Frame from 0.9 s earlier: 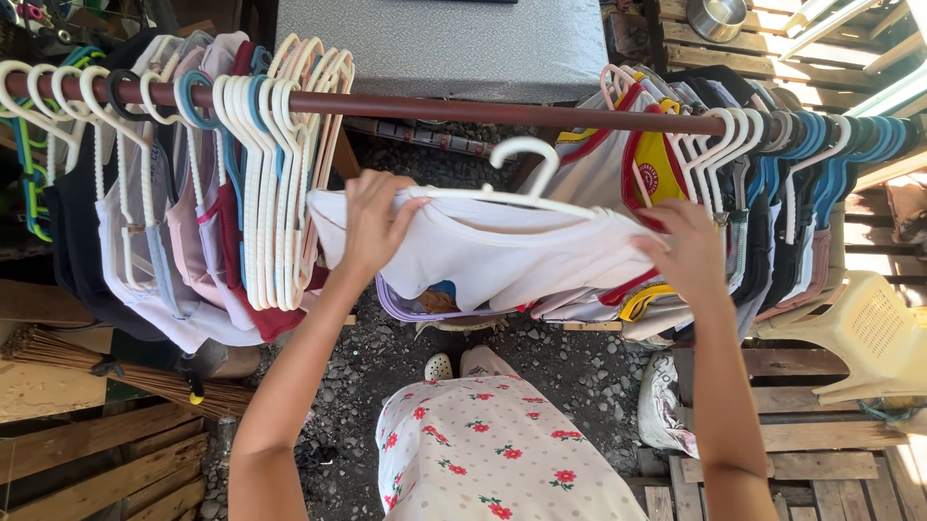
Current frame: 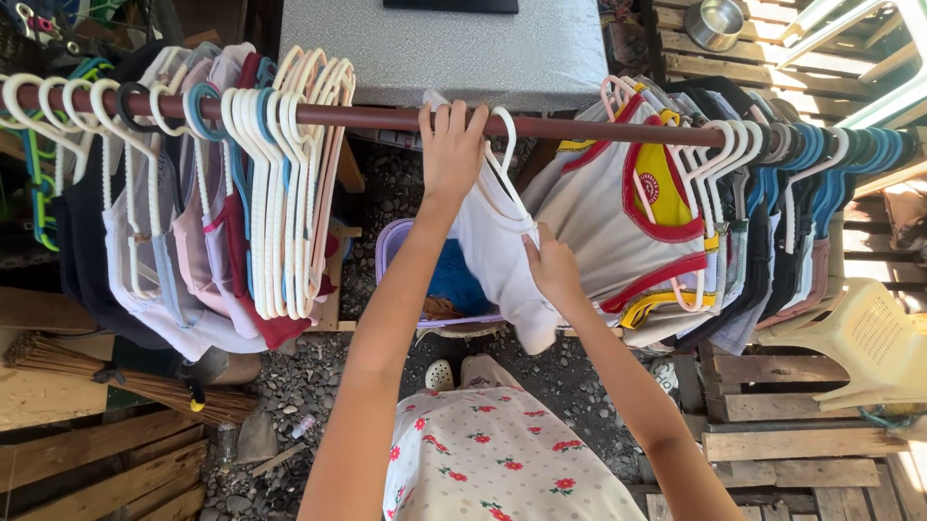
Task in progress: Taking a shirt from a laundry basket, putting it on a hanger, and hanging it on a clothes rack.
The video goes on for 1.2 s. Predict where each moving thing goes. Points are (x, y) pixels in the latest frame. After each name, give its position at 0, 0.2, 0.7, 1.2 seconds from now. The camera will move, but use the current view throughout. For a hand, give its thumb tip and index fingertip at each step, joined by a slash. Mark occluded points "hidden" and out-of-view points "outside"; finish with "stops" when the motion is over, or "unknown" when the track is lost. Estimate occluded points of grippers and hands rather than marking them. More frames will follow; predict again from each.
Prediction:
white shirt on a white hanger: (495, 246) (493, 242) (493, 225) (542, 227)
left hand: (481, 136)/(481, 110) (490, 139)/(478, 114) (473, 117)/(473, 111) (468, 121)/(469, 104)
right hand: (523, 239)/(532, 232) (518, 196)/(542, 151) (515, 141)/(516, 103) (610, 135)/(619, 103)

